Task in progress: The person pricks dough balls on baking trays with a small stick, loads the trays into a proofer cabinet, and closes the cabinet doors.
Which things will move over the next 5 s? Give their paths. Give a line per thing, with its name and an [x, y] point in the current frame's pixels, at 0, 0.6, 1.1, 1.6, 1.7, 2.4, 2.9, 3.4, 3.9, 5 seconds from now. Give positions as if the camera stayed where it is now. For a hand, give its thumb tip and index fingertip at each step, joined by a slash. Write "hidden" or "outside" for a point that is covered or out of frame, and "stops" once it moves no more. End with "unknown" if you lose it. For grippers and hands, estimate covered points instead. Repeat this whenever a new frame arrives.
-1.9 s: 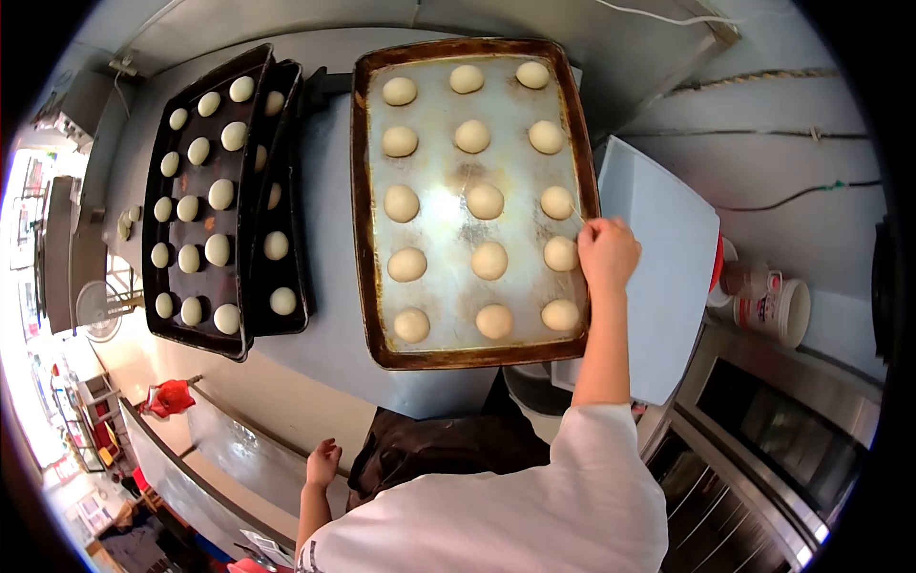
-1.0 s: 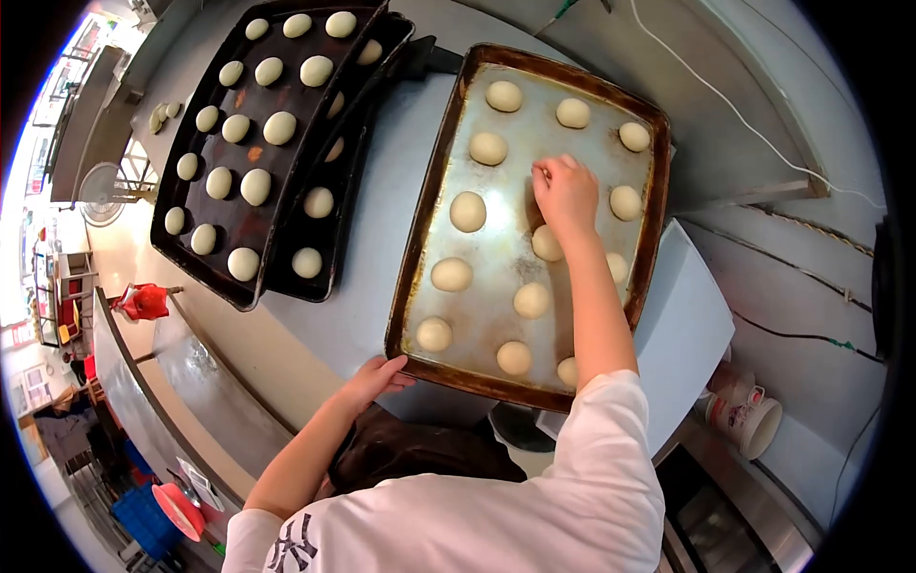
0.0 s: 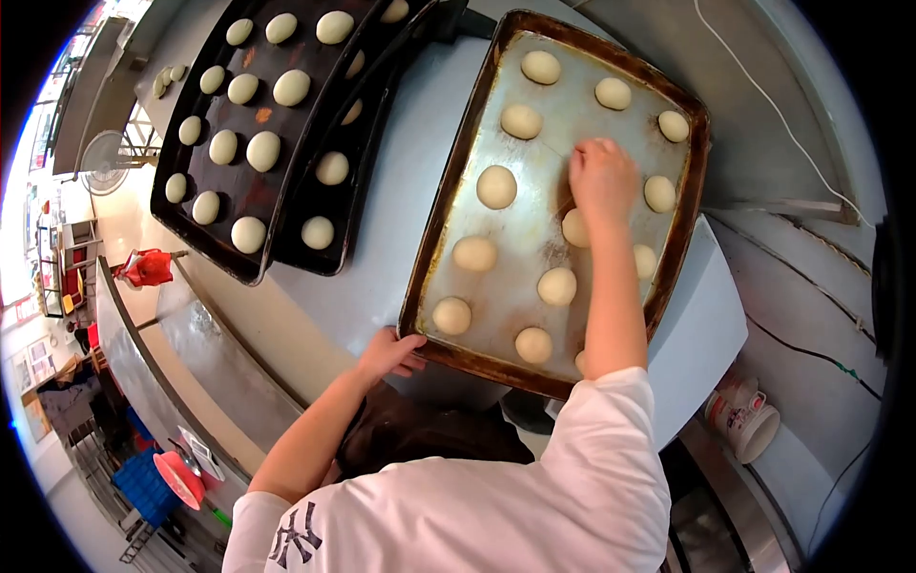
silver baking tray with dough balls: [558, 211] [564, 233] [579, 258] [492, 362] [457, 397] outside outside outside outside hidden
small wooden stick: [568, 156] [468, 312] [660, 348] [569, 407] [550, 433] outside outside outside outside outside
left hand: [422, 336]/[421, 344] [418, 335]/[422, 344] [416, 344]/[418, 335] [335, 406]/[350, 376] [316, 412]/[331, 387] [372, 561]/[405, 555] outside outside outside [484, 530]/[480, 518]
right hand: [582, 152]/[582, 152] [482, 323]/[482, 325] [666, 347]/[669, 344] [575, 417]/[573, 416] [556, 443]/[555, 441] outside outside outside outside outside

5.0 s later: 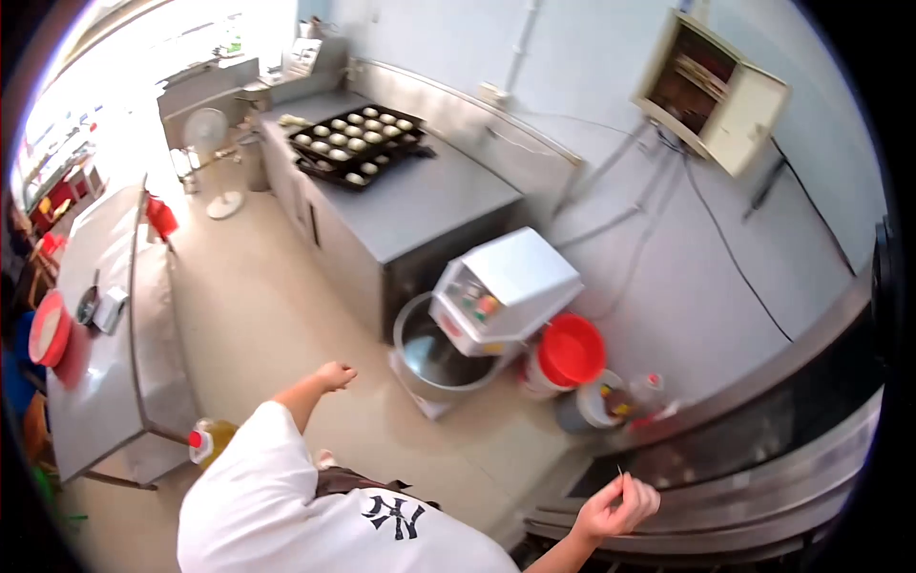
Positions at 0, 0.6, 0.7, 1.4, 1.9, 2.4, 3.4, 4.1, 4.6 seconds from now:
black baking tray with dough balls: [355, 135] [355, 135] [355, 135] [355, 135] [348, 132] [346, 109] [385, 435] outside outside
small wooden stick: [620, 471] [308, 216] [313, 195] [349, 134] [368, 131] [357, 121] [249, 463] outside outside
left hand: [355, 376]/[352, 375] [222, 453]/[223, 463] [229, 428]/[229, 439] [275, 148]/[275, 164] [293, 141]/[286, 143] [291, 103]/[299, 103] [373, 274]/[398, 303] [581, 520]/[590, 531] outside
right hand: [627, 478]/[630, 477] [319, 216]/[317, 212] [324, 197]/[322, 191] [345, 140]/[346, 140] [358, 131]/[361, 142] [351, 123]/[352, 126] [239, 450]/[241, 449] outside outside

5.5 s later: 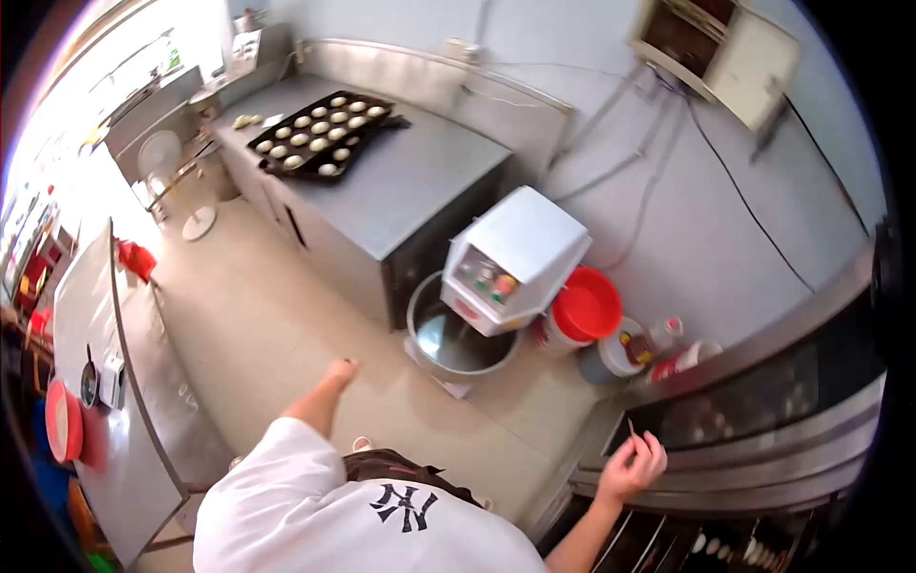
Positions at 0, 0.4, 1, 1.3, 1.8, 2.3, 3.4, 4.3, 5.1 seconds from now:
small wooden stick: [631, 427] [336, 261] [279, 144] [276, 139] [277, 139] [282, 123] [328, 118] [337, 115] [318, 142]
left hand: [360, 362]/[351, 364] [222, 441]/[223, 450] [204, 294]/[203, 297] [215, 296]/[216, 297] [182, 253]/[182, 259] [204, 231]/[207, 236] [253, 140]/[258, 145] [254, 151]/[256, 156] [251, 149]/[257, 149]
right hand: [637, 440]/[639, 439] [350, 264]/[349, 260] [288, 142]/[289, 142] [282, 139]/[282, 138] [282, 138]/[282, 137] [286, 122]/[286, 122] [327, 120]/[328, 119] [338, 116]/[339, 118] [311, 145]/[312, 146]

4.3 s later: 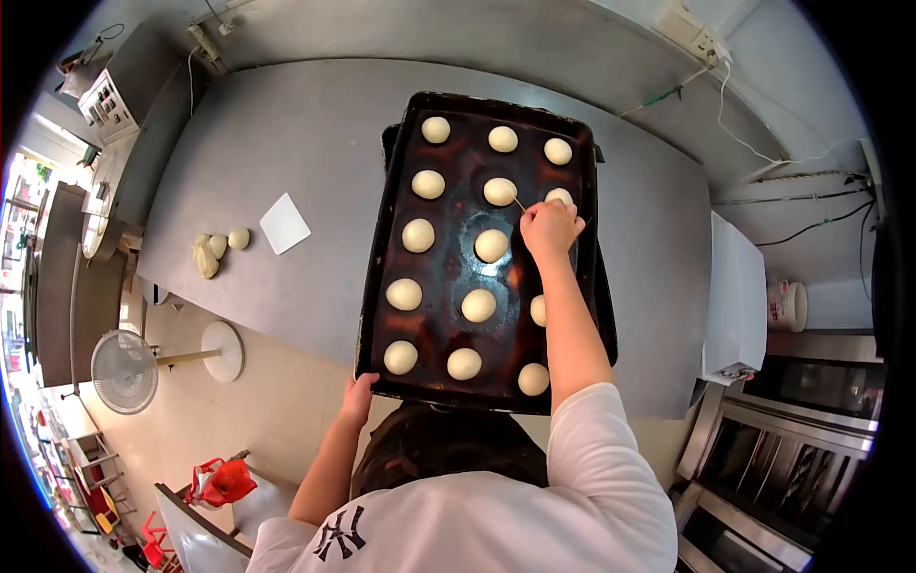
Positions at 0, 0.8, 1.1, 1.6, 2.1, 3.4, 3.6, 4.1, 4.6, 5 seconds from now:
black baking tray with reddish patches and dough balls: [484, 251] [486, 256] [488, 255] [488, 250] [485, 258] [749, 508] [758, 498] [769, 479] [778, 466] [780, 467]
small wooden stick: [520, 205] [584, 339] [587, 243] [572, 190] [581, 336] [694, 553] [713, 542] [735, 519] [757, 500] [766, 479]
left hand: [372, 374]/[372, 367] [376, 384]/[378, 367] [374, 380]/[378, 364] [373, 378]/[375, 367] [372, 382]/[378, 360] [722, 497]/[728, 482] [740, 474]/[742, 467] [757, 454]/[756, 451] [767, 446]/[766, 445] [776, 443]/[776, 442]
right hand: [533, 215]/[533, 217] [577, 355]/[578, 353] [601, 260]/[602, 261] [589, 188]/[590, 190] [573, 351]/[575, 348] [693, 558]/[692, 556] [707, 544]/[704, 543] [732, 520]/[730, 520] [757, 501]/[755, 502] [766, 481]/[765, 481]

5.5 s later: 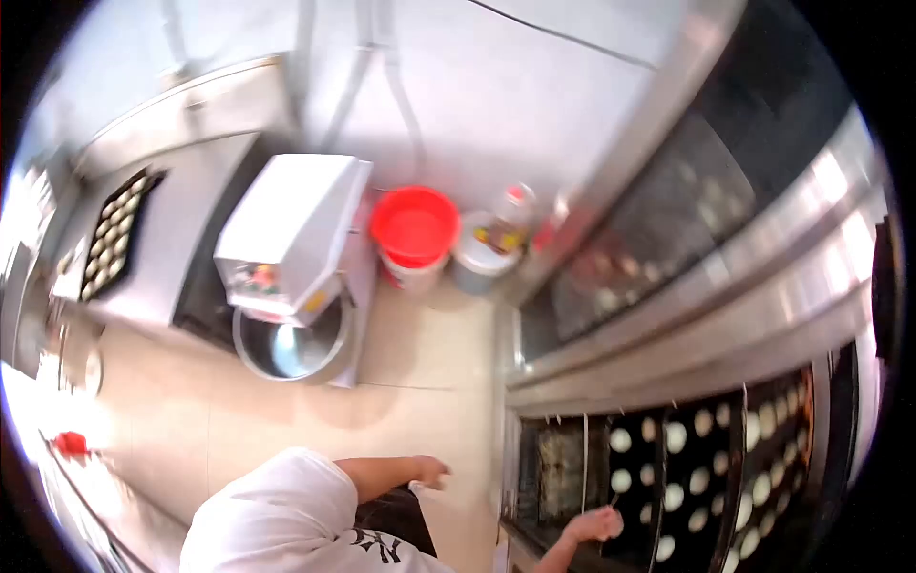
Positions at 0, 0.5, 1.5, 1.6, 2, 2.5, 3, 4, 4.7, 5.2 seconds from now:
small wooden stick: [614, 500] [353, 444] [95, 251] [100, 249] [99, 250] [115, 221] [130, 201] [103, 233] stops
left hand: [441, 489]/[448, 475] [162, 446]/[166, 444] [84, 404]/[85, 404] [106, 422]/[107, 423] [104, 449]/[105, 452] [71, 341]/[76, 341] [83, 346]/[87, 349] [83, 297]/[89, 302] [87, 301]/[90, 307] [89, 304]/[93, 310]
right hand: [611, 507]/[608, 512] [247, 404]/[249, 402] [96, 247]/[99, 247] [102, 245]/[104, 246] [99, 249]/[102, 249] [115, 220]/[117, 221] [131, 201]/[133, 202] [105, 230]/[106, 230] stops

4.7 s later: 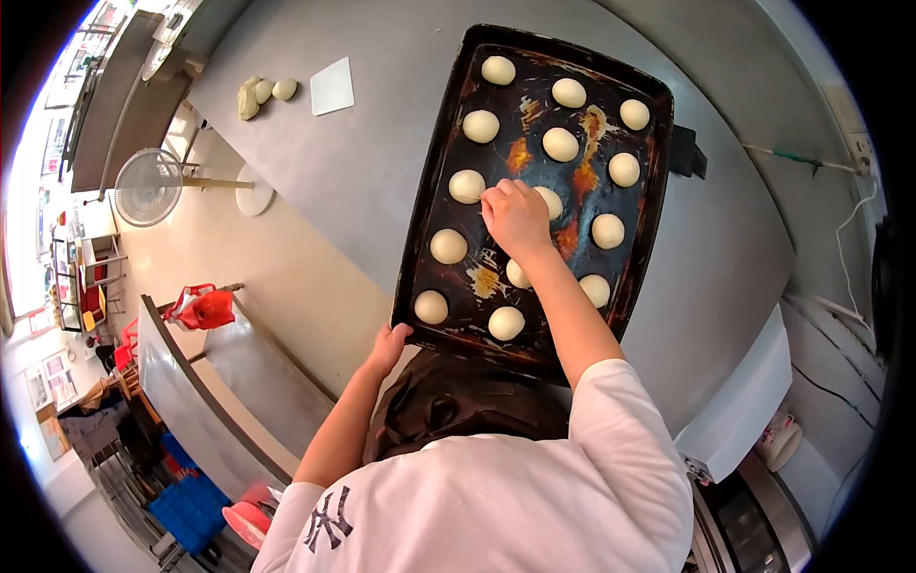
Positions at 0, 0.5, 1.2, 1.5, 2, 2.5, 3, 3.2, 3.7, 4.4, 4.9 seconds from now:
black baking tray with orange stains and dough balls: [537, 203] [537, 204] [534, 207] [534, 212] [554, 253] [552, 307] [546, 292] [543, 299] [552, 284] [634, 308] [665, 338]
small wooden stick: [477, 192] [483, 180] [592, 311] [598, 318] [562, 382] [461, 423] [460, 391] [449, 391] [453, 383] [564, 417] hidden
left hand: [406, 326]/[408, 331] [407, 326]/[410, 330] [392, 333]/[400, 321] [385, 326]/[396, 305] [353, 298]/[380, 270] [329, 216]/[378, 212] [376, 172]/[405, 178] [371, 176]/[416, 179] [394, 168]/[442, 171] [540, 203]/[572, 204] [673, 248]/[675, 247]
right hand: [487, 203]/[491, 202] [495, 184]/[500, 185] [599, 324]/[598, 324] [600, 332]/[598, 328] [556, 394]/[555, 388] [451, 434]/[456, 431] [446, 398]/[444, 397] [440, 398]/[437, 397] [440, 389]/[440, 389] [552, 419]/[549, 419] [412, 520]/[411, 515]

